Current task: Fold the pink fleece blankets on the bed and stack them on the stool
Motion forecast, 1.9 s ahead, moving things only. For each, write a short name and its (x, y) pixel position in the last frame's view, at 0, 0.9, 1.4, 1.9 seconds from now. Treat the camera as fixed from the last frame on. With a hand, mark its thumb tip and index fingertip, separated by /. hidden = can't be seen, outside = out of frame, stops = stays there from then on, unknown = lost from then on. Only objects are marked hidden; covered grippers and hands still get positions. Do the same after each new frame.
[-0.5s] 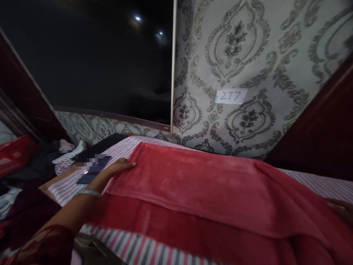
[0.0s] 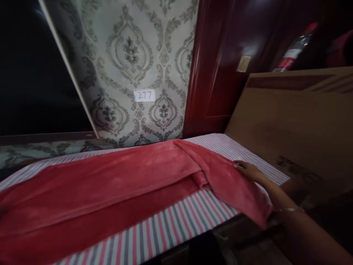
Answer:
pink fleece blanket: (130, 188) (147, 173) (152, 169) (149, 168)
right hand: (233, 164)/(231, 163) (250, 193)/(245, 190) (236, 190)/(236, 188) (226, 198)/(226, 201)

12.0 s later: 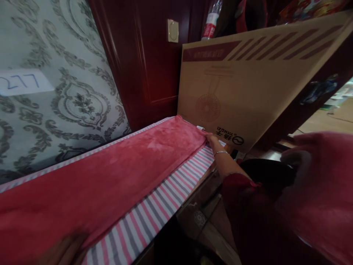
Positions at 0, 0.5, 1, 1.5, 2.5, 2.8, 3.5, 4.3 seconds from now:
pink fleece blanket: hidden (75, 199) (62, 207) (65, 204) (125, 183) (125, 182) (135, 171) (142, 167)

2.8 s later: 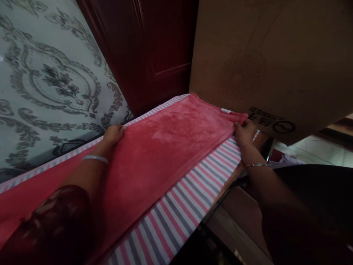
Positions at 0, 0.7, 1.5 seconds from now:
pink fleece blanket: (127, 180) (139, 166) (146, 163)

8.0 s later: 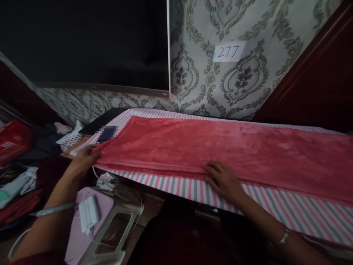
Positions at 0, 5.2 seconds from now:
pink fleece blanket: (226, 149) (197, 136)
right hand: (206, 175)/(202, 167) (288, 185)/(279, 183)

